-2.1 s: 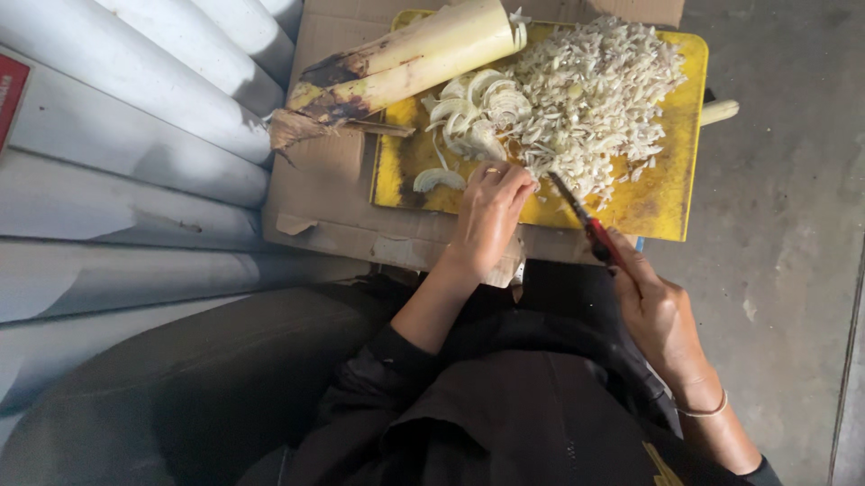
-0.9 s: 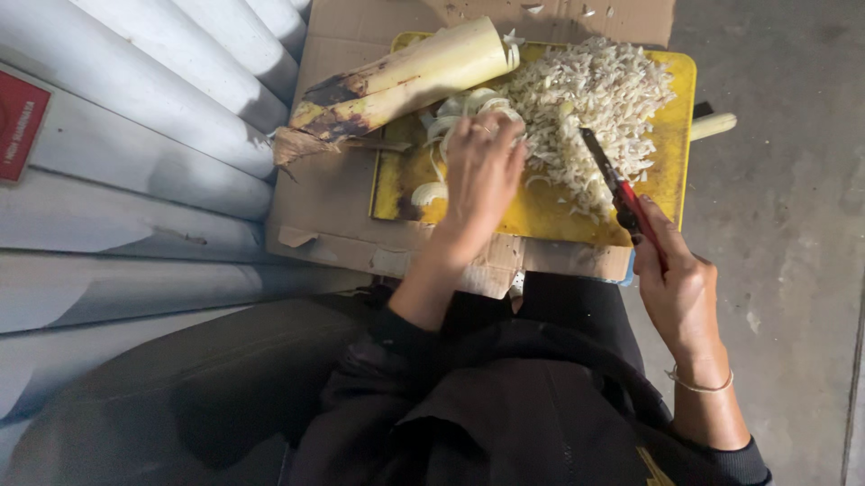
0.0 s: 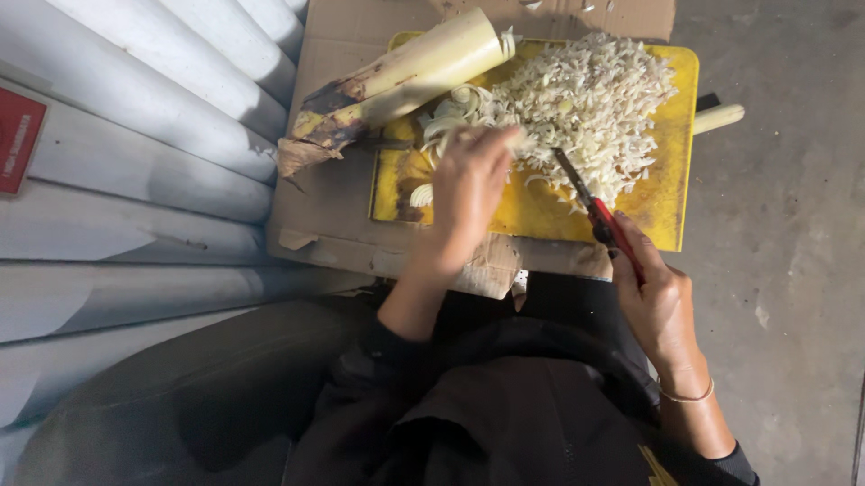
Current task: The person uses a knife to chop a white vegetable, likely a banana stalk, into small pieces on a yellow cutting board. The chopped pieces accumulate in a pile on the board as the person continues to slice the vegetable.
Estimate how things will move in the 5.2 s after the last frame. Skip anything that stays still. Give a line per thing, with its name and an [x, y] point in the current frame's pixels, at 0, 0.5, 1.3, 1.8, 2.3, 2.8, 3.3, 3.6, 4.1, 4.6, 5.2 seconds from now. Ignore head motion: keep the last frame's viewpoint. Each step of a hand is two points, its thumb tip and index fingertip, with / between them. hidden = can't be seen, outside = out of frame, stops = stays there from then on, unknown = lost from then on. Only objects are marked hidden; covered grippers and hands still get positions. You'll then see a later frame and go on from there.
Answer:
red-handled utility knife: [600, 211] [584, 228] [571, 233] [588, 234] [568, 230] [585, 237] [561, 225] [592, 247] [592, 237] stops
bunch of banana stalk slices: [514, 138] [529, 190] [530, 189] [530, 190] [526, 190] [526, 188] [522, 191] [529, 195] [533, 194] stops
left hand: [508, 151]/[516, 131] [534, 230]/[536, 191] [528, 214]/[534, 208] [518, 217]/[534, 196] [518, 219]/[535, 201] [521, 213]/[530, 206] [519, 217]/[534, 202] [516, 221]/[535, 199] [526, 219]/[536, 199] [536, 206]/[536, 200] [527, 202]/[540, 191]
right hand: [619, 255]/[624, 216] [605, 272]/[607, 232] [590, 271]/[586, 236] [611, 279]/[605, 235] [589, 270]/[585, 233] [612, 283]/[604, 240] [579, 265]/[577, 229] [615, 285]/[610, 249] [613, 280]/[610, 240] stops

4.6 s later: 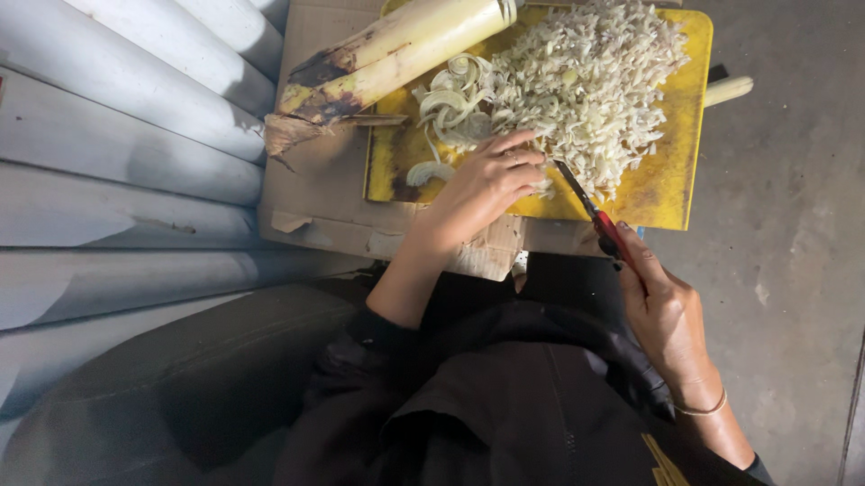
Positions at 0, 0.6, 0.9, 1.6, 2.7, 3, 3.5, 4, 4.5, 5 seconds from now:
red-handled utility knife: [604, 221] [600, 218] [582, 223] [597, 222] [562, 212] [581, 228] [581, 224] [588, 231] [573, 222] [571, 218]
left hand: [539, 187]/[540, 181] [531, 182]/[544, 172] [535, 181]/[541, 178] [530, 183]/[537, 172] [525, 192]/[537, 178] [524, 191]/[537, 177] [516, 193]/[536, 179] [521, 182]/[530, 176] stops
right hand: [624, 267]/[624, 225] [619, 266]/[621, 224] [604, 273]/[602, 224] [618, 271]/[615, 226] [582, 255]/[578, 216] [601, 275]/[599, 229] [603, 272]/[600, 227] [613, 276]/[607, 234] [599, 268]/[594, 225] [593, 259]/[587, 219]

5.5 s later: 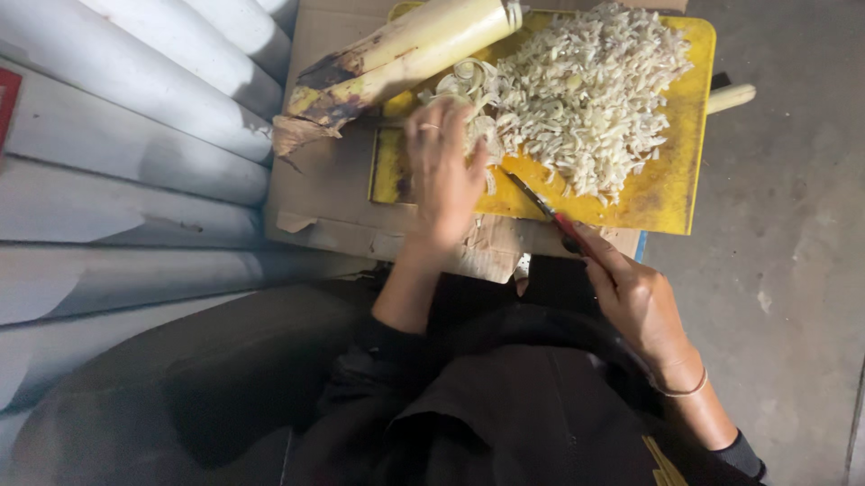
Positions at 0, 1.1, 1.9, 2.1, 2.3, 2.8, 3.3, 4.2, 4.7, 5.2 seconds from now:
red-handled utility knife: [562, 223] [589, 198] [603, 195] [602, 196] [608, 194] [583, 211] [577, 216] [581, 216] [572, 214] [599, 219]
bunch of banana stalk slices: [482, 132] [479, 124] [525, 153] [525, 156] [531, 169] [531, 181] [532, 181] [541, 184] stops
left hand: [481, 135]/[466, 106] [483, 128]/[471, 81] [531, 155]/[534, 132] [529, 151]/[534, 132] [531, 171]/[541, 150] [528, 190]/[524, 170] [537, 168]/[530, 165] [530, 189]/[537, 172] [529, 190]/[532, 189] [532, 211]/[538, 181]
right hand: [589, 263]/[582, 222] [610, 245]/[613, 203] [621, 245]/[628, 203] [617, 247]/[626, 205] [625, 246]/[632, 205] [605, 258]/[605, 214] [597, 264]/[596, 220] [602, 259]/[599, 218] [592, 259]/[587, 219] [623, 262]/[617, 222]

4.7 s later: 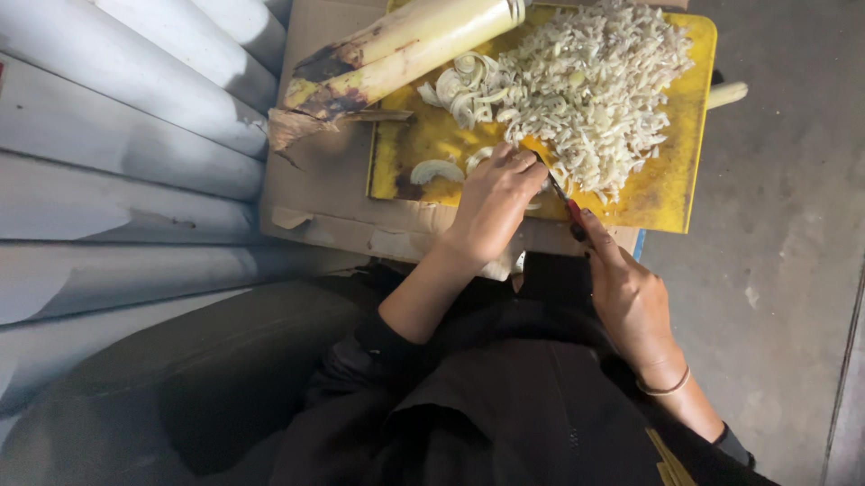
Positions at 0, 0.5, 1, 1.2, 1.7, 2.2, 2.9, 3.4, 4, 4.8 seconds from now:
red-handled utility knife: [574, 211] [603, 216] [588, 220] [582, 222] [569, 211] [597, 214] [577, 202] [585, 211] [576, 210] [592, 217]
bunch of banana stalk slices: [546, 180] [542, 182] [546, 178] [544, 177] [545, 170] [550, 168] [543, 159] stops
left hand: [531, 186]/[534, 184] [534, 207]/[540, 176] [526, 192]/[539, 183] [526, 190]/[536, 182] [528, 194]/[536, 184] [521, 196]/[547, 167] [534, 178]/[544, 170] [523, 182]/[540, 169] [524, 189]/[541, 174] [517, 189]/[534, 172]
right hand: [594, 256]/[590, 216] [627, 260]/[621, 219] [609, 270]/[607, 225] [603, 271]/[601, 225] [591, 255]/[584, 212] [620, 260]/[615, 218] [595, 249]/[592, 206] [605, 257]/[605, 215] [601, 255]/[594, 210] [614, 267]/[611, 222]

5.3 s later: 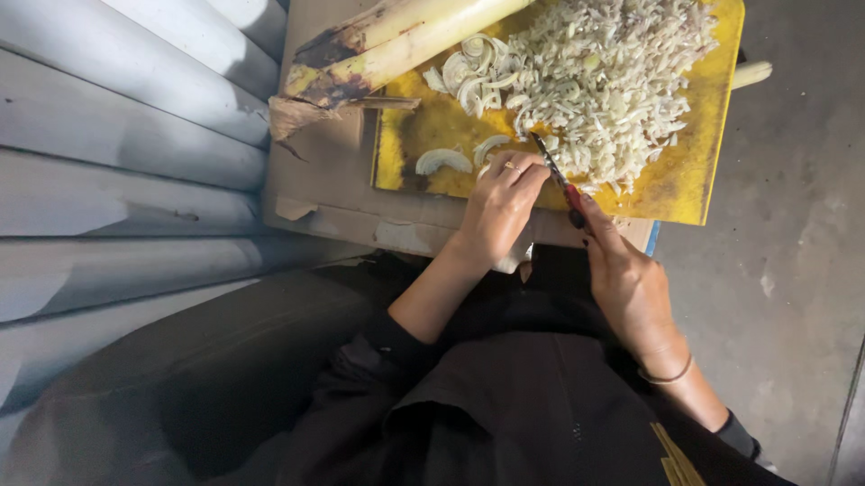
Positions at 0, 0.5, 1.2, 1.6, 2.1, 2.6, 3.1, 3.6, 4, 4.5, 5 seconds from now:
red-handled utility knife: [572, 196] [601, 203] [596, 208] [583, 207] [591, 203] [594, 197] [569, 193] [579, 202] [576, 201] [573, 201] [580, 194]
bunch of banana stalk slices: [545, 161] [550, 158] [540, 155] [537, 157] [532, 159] [541, 157] [532, 155] [529, 156] [526, 156] hidden hidden
left hand: [537, 182]/[547, 170] [529, 180]/[547, 163] [521, 184]/[540, 159] [524, 181]/[539, 162] [518, 177]/[530, 159] [528, 172]/[530, 164] [520, 174]/[534, 161] [513, 180]/[531, 158] stops
right hand: [591, 240]/[588, 197] [622, 252]/[622, 206] [620, 255]/[615, 210] [609, 254]/[603, 210] [616, 249]/[611, 204] [616, 245]/[611, 201] [590, 239]/[585, 197] [605, 248]/[596, 203] [601, 244]/[593, 202] [598, 244]/[589, 201] [603, 237]/[598, 196]

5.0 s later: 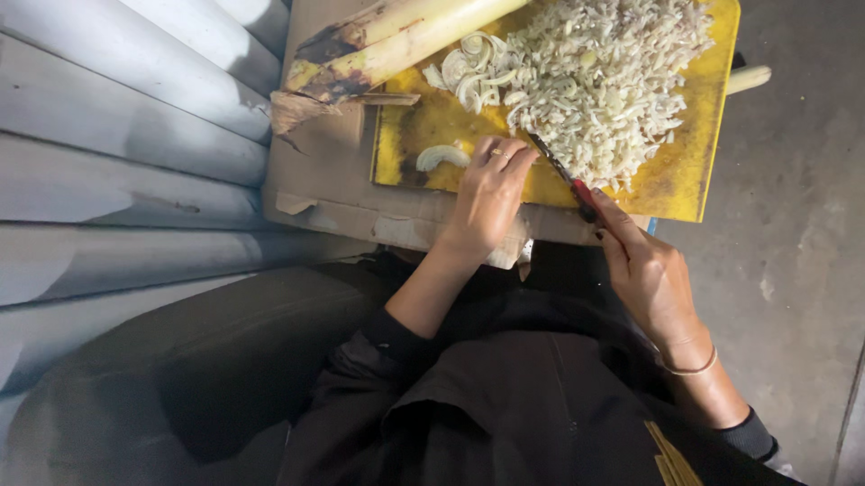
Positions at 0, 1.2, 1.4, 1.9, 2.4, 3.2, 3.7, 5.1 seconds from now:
red-handled utility knife: [581, 190] [596, 179] [589, 183] [589, 182] [585, 185] [571, 187] [584, 188] [577, 199]
crescent-shaped banana stalk slice: [442, 155] [457, 146] [460, 145] [520, 134] [514, 153] [514, 154] [519, 154] hidden
left hand: [516, 171]/[533, 148] [498, 155]/[476, 120] [457, 159]/[451, 126] [513, 143]/[509, 133] [501, 187]/[507, 134] [510, 166]/[506, 126] [524, 179]/[513, 134] [529, 158]/[530, 152]
right hand: [604, 234]/[600, 193] [617, 227]/[619, 184] [615, 234]/[612, 189] [610, 231]/[609, 187] [608, 233]/[607, 189] [595, 236]/[594, 191] [605, 238]/[607, 193] [600, 246]/[595, 202]

